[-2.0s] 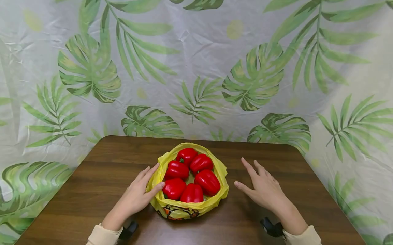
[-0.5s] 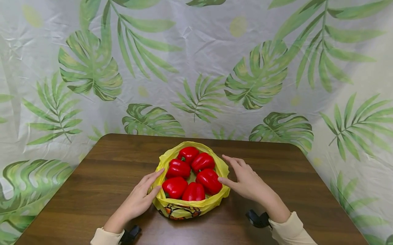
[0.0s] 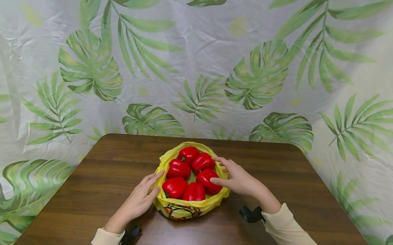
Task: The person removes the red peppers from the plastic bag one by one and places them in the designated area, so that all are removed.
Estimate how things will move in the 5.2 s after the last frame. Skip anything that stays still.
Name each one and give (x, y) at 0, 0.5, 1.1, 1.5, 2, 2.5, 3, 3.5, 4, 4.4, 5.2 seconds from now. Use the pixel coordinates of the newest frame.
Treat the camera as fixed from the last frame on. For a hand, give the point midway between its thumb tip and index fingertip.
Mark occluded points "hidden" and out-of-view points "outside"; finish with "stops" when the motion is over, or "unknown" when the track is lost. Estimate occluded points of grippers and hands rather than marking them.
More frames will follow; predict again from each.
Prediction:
red bell pepper: (209, 181) (209, 181) (209, 182) (209, 183) (210, 183) (209, 179) (211, 175) (218, 169) (228, 162) (235, 159) (241, 162)
right hand: (214, 168) (208, 168) (205, 173) (204, 175) (205, 176) (206, 171) (210, 166) (218, 158) (229, 151) (236, 150) (245, 152)

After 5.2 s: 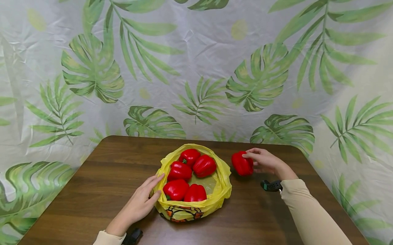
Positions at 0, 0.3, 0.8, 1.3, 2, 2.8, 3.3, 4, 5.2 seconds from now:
right hand: (246, 153) (247, 155) (250, 154) (255, 154) (256, 156) (260, 153) (249, 147) (234, 148) (212, 155)

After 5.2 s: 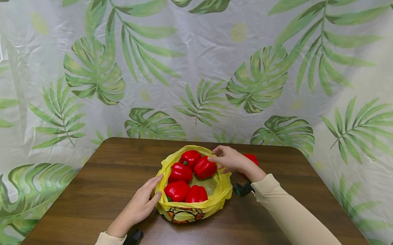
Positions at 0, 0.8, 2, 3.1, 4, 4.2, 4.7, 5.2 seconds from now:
red bell pepper: (204, 168) (204, 168) (202, 171) (200, 174) (204, 171) (205, 171) (210, 171) (219, 166)
right hand: (212, 156) (208, 159) (206, 164) (201, 168) (205, 163) (205, 164) (211, 163) (220, 159)

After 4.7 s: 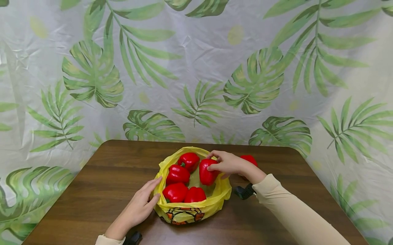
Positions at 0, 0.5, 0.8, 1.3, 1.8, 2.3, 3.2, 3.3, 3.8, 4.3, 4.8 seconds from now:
red bell pepper: (209, 171) (217, 166) (224, 164) (235, 160) (245, 156) (254, 155) (268, 159) (268, 160) (268, 166) stops
right hand: (209, 164) (219, 160) (226, 156) (237, 153) (247, 149) (256, 147) (270, 151) (270, 152) (270, 158) (268, 162) (267, 160)

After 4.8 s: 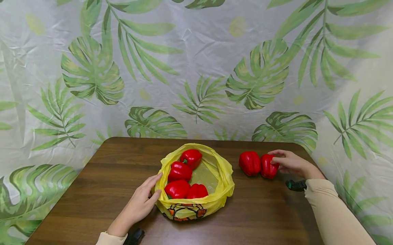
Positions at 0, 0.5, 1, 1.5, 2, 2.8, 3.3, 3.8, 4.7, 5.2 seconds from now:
right hand: (271, 157) (270, 156) (271, 156) (272, 153) (270, 142) (234, 147) (215, 159) (201, 169) (194, 184) (194, 187)

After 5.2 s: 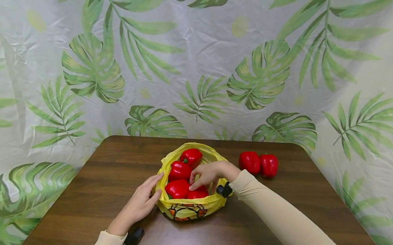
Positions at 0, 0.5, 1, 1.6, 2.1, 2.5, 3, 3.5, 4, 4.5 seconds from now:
red bell pepper: (197, 193) (198, 192) (199, 192) (199, 192) (200, 190) (201, 187) (203, 182) stops
right hand: (194, 187) (196, 185) (197, 185) (196, 188) (198, 186) (202, 177) (205, 168) (207, 173) (205, 176) (206, 177)

